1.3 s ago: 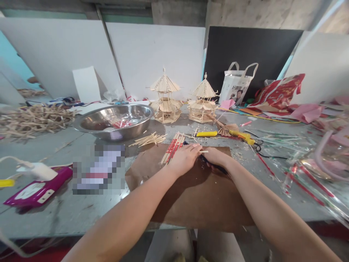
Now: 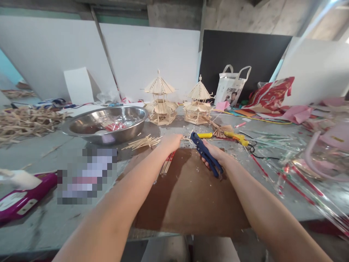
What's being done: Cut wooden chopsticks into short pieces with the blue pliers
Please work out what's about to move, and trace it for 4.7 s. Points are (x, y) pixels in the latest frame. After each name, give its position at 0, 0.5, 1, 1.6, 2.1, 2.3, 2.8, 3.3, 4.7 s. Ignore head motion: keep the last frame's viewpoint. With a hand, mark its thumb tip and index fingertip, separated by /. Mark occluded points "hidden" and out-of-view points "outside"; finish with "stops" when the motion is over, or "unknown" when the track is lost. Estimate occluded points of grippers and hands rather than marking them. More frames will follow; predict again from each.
blue pliers: (205, 154) (205, 153) (205, 144) (201, 137) (199, 139) stops
bundle of wooden chopstick pieces: (186, 164) (186, 155) (186, 146) (191, 152) (192, 154) (191, 155) (192, 159) (193, 159) (189, 148)
left hand: (180, 140)/(181, 141) (184, 139)/(183, 140) (188, 139)/(188, 146) (200, 159)/(199, 160) (200, 162)/(198, 166) (201, 162)/(199, 168) (196, 158)/(195, 159) unknown
right hand: (204, 139)/(200, 155) (205, 138)/(199, 155) (201, 141)/(199, 147) (197, 149)/(197, 145) (195, 152)/(196, 149) (195, 152)/(196, 149) (194, 151)/(195, 149) (193, 152)/(195, 148) (202, 148)/(201, 140)

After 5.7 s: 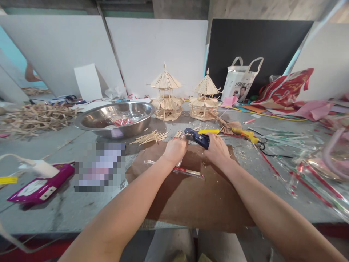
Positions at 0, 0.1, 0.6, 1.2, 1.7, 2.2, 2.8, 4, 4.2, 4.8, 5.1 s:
bundle of wooden chopstick pieces: (184, 138) (184, 138) (184, 138) (184, 138) (185, 137) (187, 139) (187, 143) (196, 149) (195, 148) (184, 139) (184, 138)
left hand: (186, 143)/(184, 142) (186, 143)/(184, 142) (186, 143)/(184, 144) (186, 144)/(184, 146) (186, 144)/(184, 147) (188, 143)/(184, 149) (191, 142)/(190, 145) (199, 151)/(189, 156) (197, 149)/(189, 156) (185, 141)/(184, 141) (186, 142)/(185, 141)
right hand: (207, 147)/(206, 137) (207, 147)/(207, 137) (206, 147)/(207, 139) (206, 147)/(207, 142) (206, 148)/(208, 143) (210, 145)/(211, 138) (211, 145)/(211, 136) (211, 144)/(212, 136) (212, 144)/(212, 136) (205, 148)/(205, 137) (205, 148)/(206, 138)

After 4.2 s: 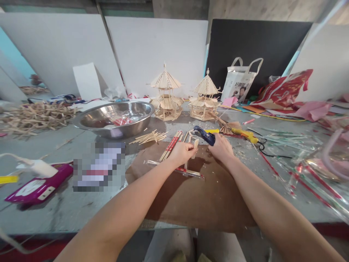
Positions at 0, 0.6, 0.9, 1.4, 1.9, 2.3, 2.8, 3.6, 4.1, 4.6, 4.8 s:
bundle of wooden chopstick pieces: (195, 148) (184, 139) (183, 138) (183, 138) (183, 138) (183, 138) (183, 138) (185, 138) (180, 141) (155, 133) (155, 133)
left hand: (197, 149)/(189, 156) (185, 141)/(184, 141) (186, 142)/(185, 141) (186, 142)/(185, 141) (186, 142)/(185, 141) (186, 142)/(185, 141) (186, 142)/(185, 142) (187, 143)/(185, 145) (182, 139)/(179, 145) (156, 136)/(156, 138) (154, 138)/(156, 138)
right hand: (212, 144)/(212, 136) (205, 148)/(205, 137) (205, 148)/(205, 138) (206, 147)/(207, 138) (206, 146)/(207, 138) (207, 147)/(207, 139) (206, 147)/(208, 141) (207, 147)/(209, 143) (212, 145)/(213, 138) stops

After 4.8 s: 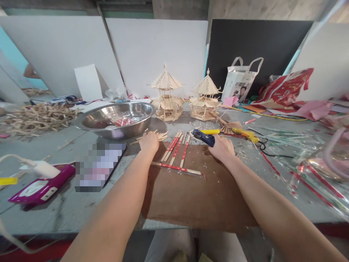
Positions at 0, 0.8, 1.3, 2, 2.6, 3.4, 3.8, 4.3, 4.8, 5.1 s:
blue pliers: (206, 138) (208, 141) (207, 142) (213, 138) stops
red and clear chopstick wrapper: (177, 168) (190, 172) (186, 155) (189, 149) (185, 157) (196, 154) hidden hidden hidden hidden
few short wooden pieces: hidden hidden hidden hidden hidden (201, 144) (199, 149) stops
left hand: (155, 138)/(157, 139) (192, 181)/(188, 170) (191, 158)/(186, 158) (189, 142)/(182, 147) (184, 140)/(182, 138) (206, 151)/(202, 153) (205, 148)/(203, 154) (203, 153)/(197, 160) (202, 155)/(201, 159) (203, 155)/(201, 159)
right hand: (210, 147)/(213, 139) (206, 146)/(216, 142) (208, 141)/(210, 138) (204, 140)/(205, 143) (200, 148)/(201, 151) (205, 138)/(203, 142) (201, 144)/(200, 147) (199, 150)/(196, 151) stops

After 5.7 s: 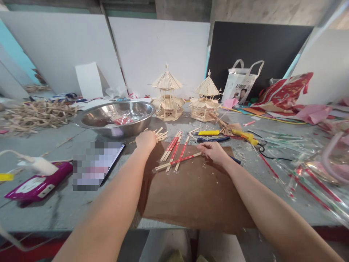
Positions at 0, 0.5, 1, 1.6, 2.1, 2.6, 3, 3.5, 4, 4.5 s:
red and clear chopstick wrapper: (182, 159) (181, 160) (182, 160) (181, 160) (197, 142) (199, 143) (200, 144) (200, 145) (200, 146) (197, 142)
left hand: (156, 136)/(154, 139) (161, 140)/(156, 136) (151, 140)/(151, 141) (184, 142)/(181, 144) (193, 146)/(190, 150) (199, 145)/(193, 154) (202, 145)/(193, 154) (202, 145)/(194, 155) (203, 144)/(196, 154) (193, 143)/(187, 151)
right hand: (198, 148)/(196, 149) (198, 147)/(197, 152) (198, 148)/(197, 152) (196, 155)/(194, 154) (208, 135)/(210, 130) (213, 133)/(209, 136) (210, 134)/(208, 138) (206, 137)/(204, 140) (207, 137)/(202, 140) (235, 128)/(230, 131)

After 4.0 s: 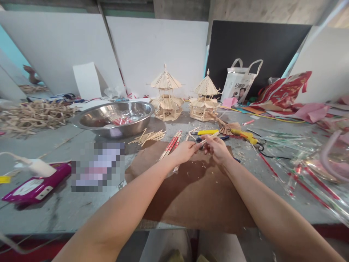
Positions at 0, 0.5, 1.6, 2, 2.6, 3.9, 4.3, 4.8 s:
red and clear chopstick wrapper: (199, 146) (196, 142) (204, 210) hidden hidden hidden hidden hidden
long wooden chopstick: (212, 137) (218, 135) (207, 138) (207, 139) (202, 147) (159, 128) (167, 118) (183, 120)
long wooden chopstick: (212, 138) (218, 138) (207, 140) (207, 141) (203, 148) (199, 145) (207, 135) (210, 138)
left hand: (202, 144)/(195, 154) (192, 143)/(186, 151) (208, 190)/(213, 195) (194, 137)/(190, 143) (198, 154)/(196, 156) (150, 135)/(150, 136) (156, 130)/(156, 130) (179, 133)/(179, 132)
right hand: (206, 137)/(202, 140) (234, 127)/(229, 131) (228, 132)/(224, 133) (227, 131)/(223, 133) (220, 131)/(216, 133) (215, 135)/(216, 134) (225, 134)/(228, 132) (225, 138)/(230, 134)

